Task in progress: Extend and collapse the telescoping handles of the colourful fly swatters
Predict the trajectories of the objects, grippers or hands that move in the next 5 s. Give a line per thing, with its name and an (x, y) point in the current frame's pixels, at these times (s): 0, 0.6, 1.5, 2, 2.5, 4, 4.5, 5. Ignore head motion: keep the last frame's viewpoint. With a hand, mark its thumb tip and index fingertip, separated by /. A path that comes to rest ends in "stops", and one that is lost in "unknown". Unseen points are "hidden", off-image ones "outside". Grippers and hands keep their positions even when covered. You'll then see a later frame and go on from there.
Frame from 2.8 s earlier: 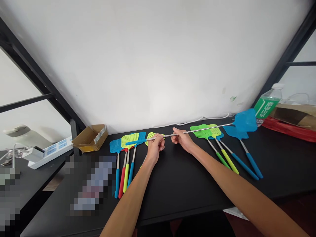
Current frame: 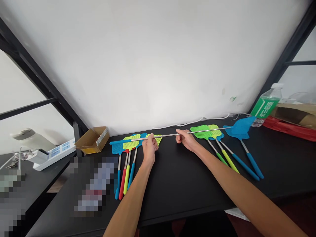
blue telescoping fly swatter: (183, 134) (185, 134) (180, 133) (182, 134) (183, 133) (188, 131) stops
left hand: (154, 133)/(151, 145) (143, 133)/(143, 145) (131, 134)/(133, 145) (136, 135)/(139, 142) (150, 138)/(150, 147) (147, 137)/(150, 149) (148, 137)/(151, 149) (150, 138)/(152, 149)
right hand: (176, 130)/(179, 140) (177, 130)/(180, 139) (177, 129)/(181, 138) (178, 129)/(181, 138) (183, 125)/(189, 136) (190, 121)/(193, 133) stops

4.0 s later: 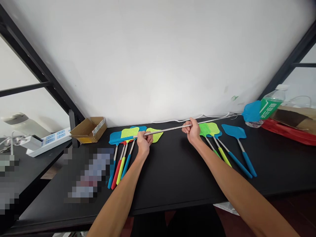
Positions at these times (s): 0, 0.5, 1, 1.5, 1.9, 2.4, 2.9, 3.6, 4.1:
left hand: (145, 129)/(147, 142) (146, 130)/(148, 142) (147, 131)/(149, 142) (151, 131)/(154, 143) (151, 131)/(155, 143) (154, 131)/(158, 143) (156, 130)/(161, 144) stops
right hand: (190, 116)/(191, 129) (190, 116)/(191, 129) (190, 116)/(192, 129) (186, 118)/(189, 130) (186, 118)/(189, 130) (184, 120)/(186, 132) (182, 120)/(185, 133) stops

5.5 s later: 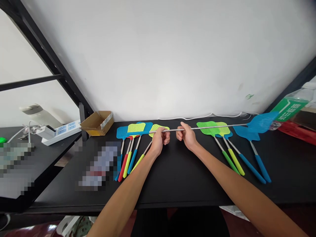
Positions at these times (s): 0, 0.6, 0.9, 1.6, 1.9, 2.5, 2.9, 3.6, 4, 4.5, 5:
left hand: (165, 127)/(167, 137) (158, 127)/(158, 132) (155, 127)/(155, 132) (157, 122)/(158, 137) (155, 124)/(153, 134) (159, 127)/(156, 138) (160, 127)/(158, 138) (160, 127)/(159, 138) (160, 128)/(160, 138) (161, 128)/(160, 138) (163, 128)/(163, 138)
right hand: (180, 122)/(182, 136) (189, 117)/(188, 131) (193, 115)/(191, 128) (196, 115)/(195, 128) (199, 113)/(198, 127) (198, 115)/(197, 128) (198, 115)/(197, 128) (196, 116)/(197, 128) (197, 116)/(197, 128) (197, 116)/(197, 129) (193, 117)/(195, 130)

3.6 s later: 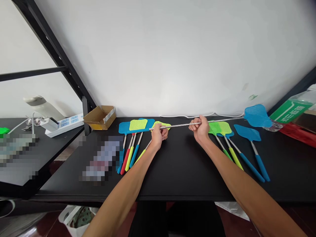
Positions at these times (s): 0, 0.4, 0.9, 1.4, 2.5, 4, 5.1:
blue telescoping fly swatter: (197, 124) (197, 123) (197, 124) (197, 123) (191, 121) stops
left hand: (162, 123)/(161, 134) (163, 124)/(162, 134) (163, 124)/(163, 134) (165, 124)/(165, 135) (157, 122)/(155, 129) (162, 124)/(162, 133) (169, 125)/(171, 136)
right hand: (199, 114)/(199, 126) (200, 113)/(200, 126) (200, 114)/(199, 127) (196, 115)/(197, 127) (212, 112)/(209, 122) (206, 114)/(205, 124) (195, 115)/(195, 127)

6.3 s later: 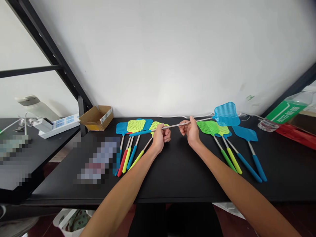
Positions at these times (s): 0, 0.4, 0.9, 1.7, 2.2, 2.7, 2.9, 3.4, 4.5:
blue telescoping fly swatter: (184, 124) (179, 120) (175, 122) (174, 121) (172, 123) (172, 123) (171, 123) (173, 123) (197, 129)
left hand: (164, 124)/(165, 134) (160, 123)/(162, 132) (159, 124)/(162, 133) (160, 123)/(162, 132) (158, 124)/(161, 133) (159, 123)/(162, 132) (161, 123)/(162, 131) (167, 127)/(165, 127) (187, 138)/(188, 147)
right hand: (192, 115)/(182, 126) (186, 115)/(185, 118) (182, 118)/(182, 122) (186, 116)/(186, 115) (182, 119)/(187, 117) (183, 119)/(186, 118) (186, 116)/(187, 116) (197, 112)/(195, 113) (204, 108)/(194, 112)

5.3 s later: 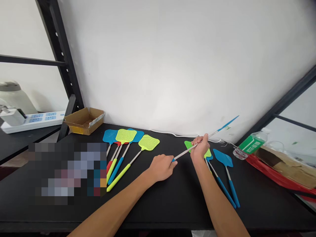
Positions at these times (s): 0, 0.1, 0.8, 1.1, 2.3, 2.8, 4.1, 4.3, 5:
blue telescoping fly swatter: (195, 146) (195, 145) (196, 143) (197, 142) (194, 141) (194, 141) (185, 130) (184, 130) (176, 141)
left hand: (176, 162)/(170, 168) (176, 160)/(170, 166) (178, 159)/(168, 167) (178, 159)/(169, 167) (177, 157)/(169, 166) (177, 157)/(170, 166) (173, 148)/(173, 159) (173, 147)/(172, 161) (173, 150)/(170, 170)
right hand: (209, 133)/(200, 143) (207, 133)/(198, 143) (205, 132)/(198, 142) (204, 132)/(197, 142) (200, 133)/(194, 142) (200, 133)/(193, 142) (175, 137)/(170, 144) (172, 138)/(169, 145) (167, 143)/(162, 150)

